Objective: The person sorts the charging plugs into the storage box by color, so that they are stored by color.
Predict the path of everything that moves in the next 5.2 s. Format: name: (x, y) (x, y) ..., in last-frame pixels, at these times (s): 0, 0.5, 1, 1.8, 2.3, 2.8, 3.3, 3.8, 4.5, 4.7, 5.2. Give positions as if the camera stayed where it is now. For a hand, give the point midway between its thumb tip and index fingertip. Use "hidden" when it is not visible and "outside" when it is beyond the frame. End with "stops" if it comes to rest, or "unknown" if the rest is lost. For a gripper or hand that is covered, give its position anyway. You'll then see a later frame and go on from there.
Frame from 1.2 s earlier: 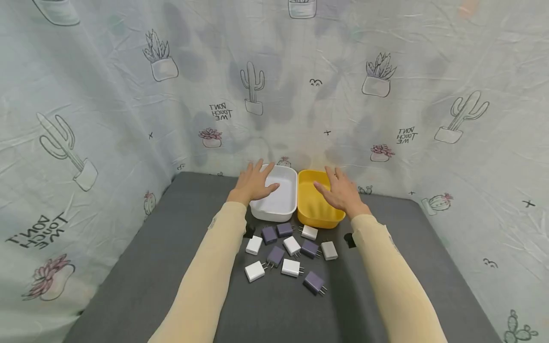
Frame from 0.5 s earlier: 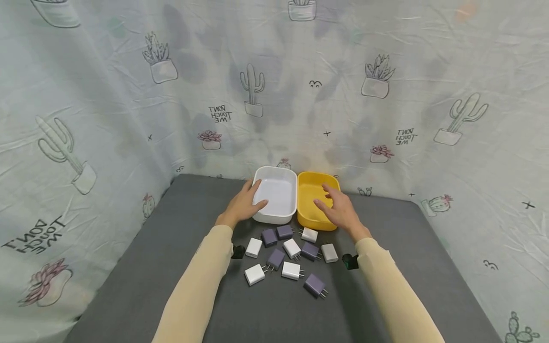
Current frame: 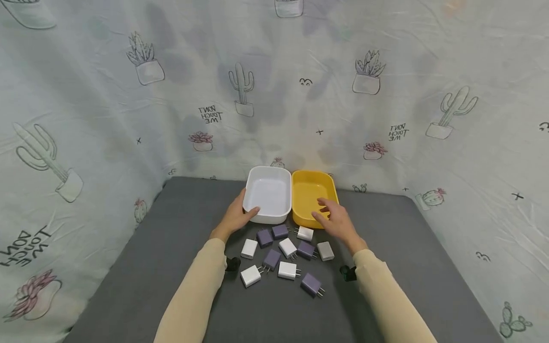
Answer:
white charging plug: (325, 251) (325, 251) (325, 251) (325, 249) (325, 249) (324, 245) (317, 238) (303, 230) (293, 219) (291, 217) (289, 210)
right hand: (313, 207) (318, 213) (324, 228) (325, 252) (326, 251) (325, 246) (318, 239) (304, 232) (292, 219) (290, 217) (288, 213)

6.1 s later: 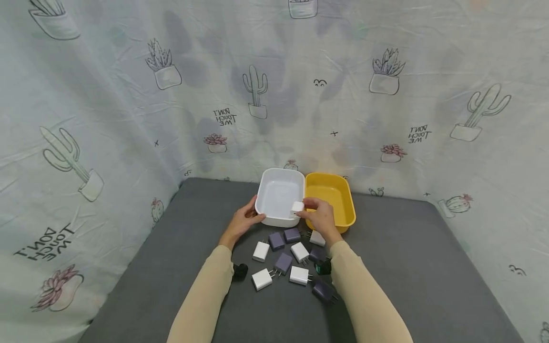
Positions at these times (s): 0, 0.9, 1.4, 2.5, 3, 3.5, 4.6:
white charging plug: (298, 207) (284, 214) stops
right hand: (297, 208) (298, 203) (303, 204) (309, 219) (311, 227) (318, 235) (322, 240)

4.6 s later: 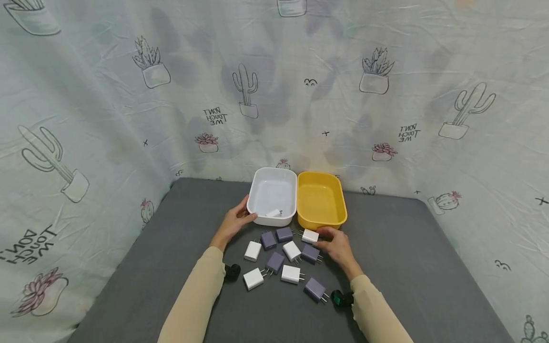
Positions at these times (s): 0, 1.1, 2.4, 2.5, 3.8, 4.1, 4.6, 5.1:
white charging plug: (311, 236) (310, 237) (295, 222) (294, 220) (288, 207) (286, 206) (283, 207) (282, 211)
right hand: (314, 240) (313, 239) (298, 222) (298, 221) (291, 205) (289, 204) stops

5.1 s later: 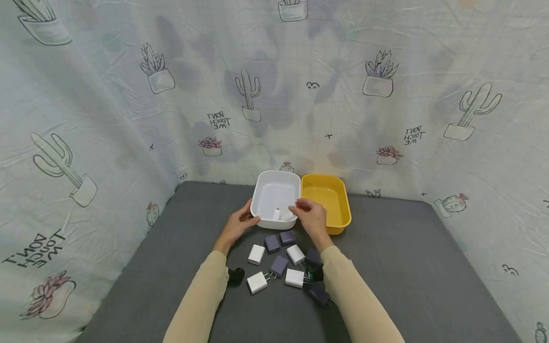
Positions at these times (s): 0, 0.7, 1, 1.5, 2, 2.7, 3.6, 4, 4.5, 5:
right hand: (290, 205) (293, 209) (293, 213) (296, 220) (295, 230) (301, 238) (310, 249) (310, 252) stops

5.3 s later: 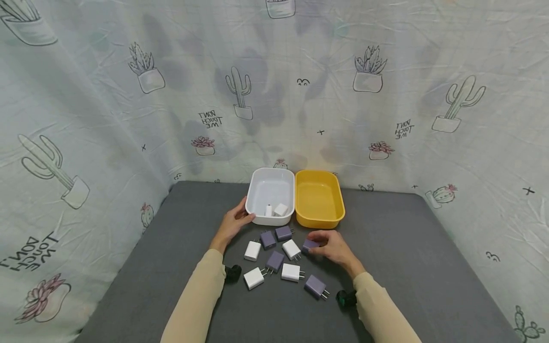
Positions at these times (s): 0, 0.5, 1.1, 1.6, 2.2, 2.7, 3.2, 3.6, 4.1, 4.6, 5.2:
purple charging plug: (310, 246) (311, 238) (314, 222) (320, 213) (329, 207) stops
right hand: (306, 246) (306, 239) (310, 222) (317, 211) (328, 203) (329, 200) (326, 200) (322, 203) (316, 209) (309, 217) (301, 225)

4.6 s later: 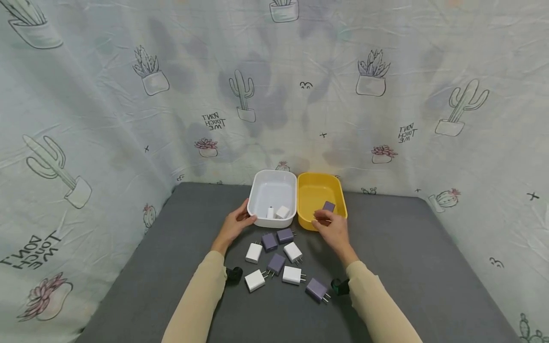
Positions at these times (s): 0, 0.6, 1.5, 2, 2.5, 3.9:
white charging plug: (293, 252) (293, 252) (293, 252) (292, 251) (291, 253) (289, 227)
right hand: (311, 219) (303, 227) (292, 249) (291, 251) (291, 253) (288, 227)

